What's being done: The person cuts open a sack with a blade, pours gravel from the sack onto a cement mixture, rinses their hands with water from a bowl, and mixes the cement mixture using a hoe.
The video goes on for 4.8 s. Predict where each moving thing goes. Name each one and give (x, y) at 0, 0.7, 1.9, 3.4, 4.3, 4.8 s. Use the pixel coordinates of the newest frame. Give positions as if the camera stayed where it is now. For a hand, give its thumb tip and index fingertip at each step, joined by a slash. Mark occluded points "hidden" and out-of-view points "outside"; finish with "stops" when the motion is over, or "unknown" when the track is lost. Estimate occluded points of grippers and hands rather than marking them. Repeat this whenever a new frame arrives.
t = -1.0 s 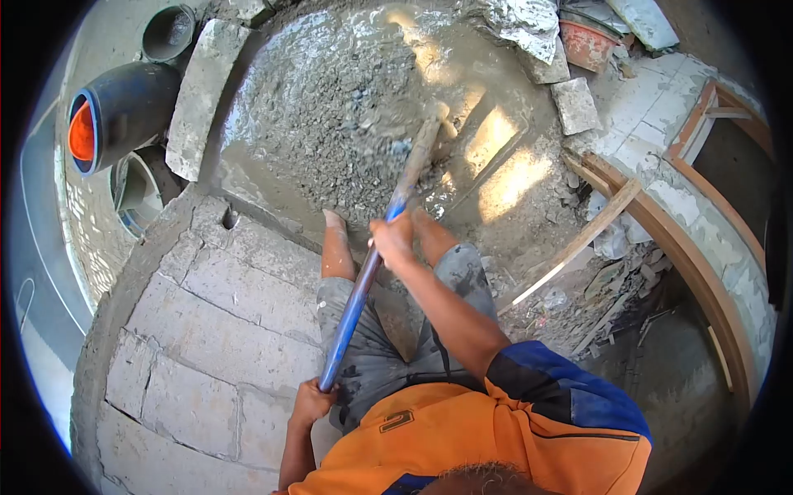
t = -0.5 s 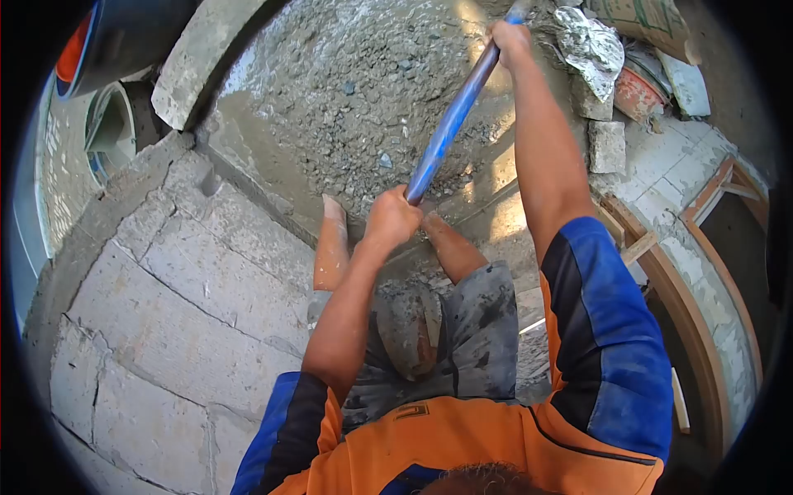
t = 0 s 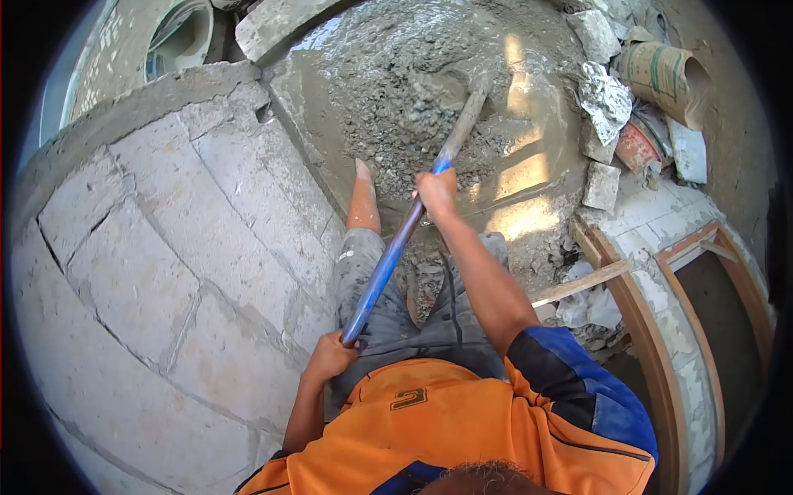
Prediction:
hoe with blue handle: (434, 179) (380, 123) (347, 164) (376, 66) (466, 156) (457, 174)
left hand: (354, 347)/(353, 346) (373, 291)/(371, 286) (391, 344)/(390, 345) (423, 203)/(420, 202) (376, 289)/(374, 282) (378, 306)/(375, 303)
right hand: (421, 174)/(426, 176) (380, 114)/(386, 114) (329, 175)/(339, 165) (367, 76)/(376, 67) (454, 146)/(463, 143) (451, 168)/(451, 171)

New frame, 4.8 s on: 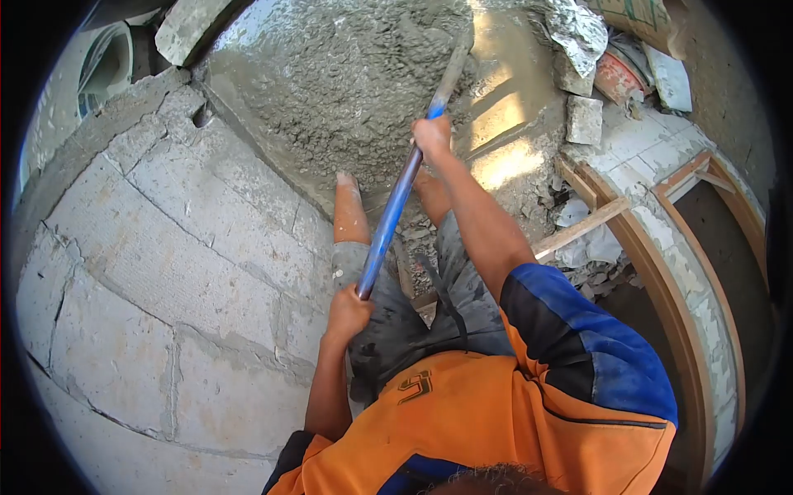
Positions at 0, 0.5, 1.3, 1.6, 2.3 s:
hoe with blue handle: (428, 131) (506, 156) (417, 196) (528, 100) (438, 176)
left hand: (367, 301)/(364, 297) (376, 257)/(375, 249) (291, 343)/(286, 343) (403, 202)/(393, 191) (323, 328)/(313, 325)
right hand: (419, 125)/(419, 129) (503, 145)/(507, 148) (413, 185)/(427, 180) (519, 89)/(520, 95) (434, 167)/(444, 169)

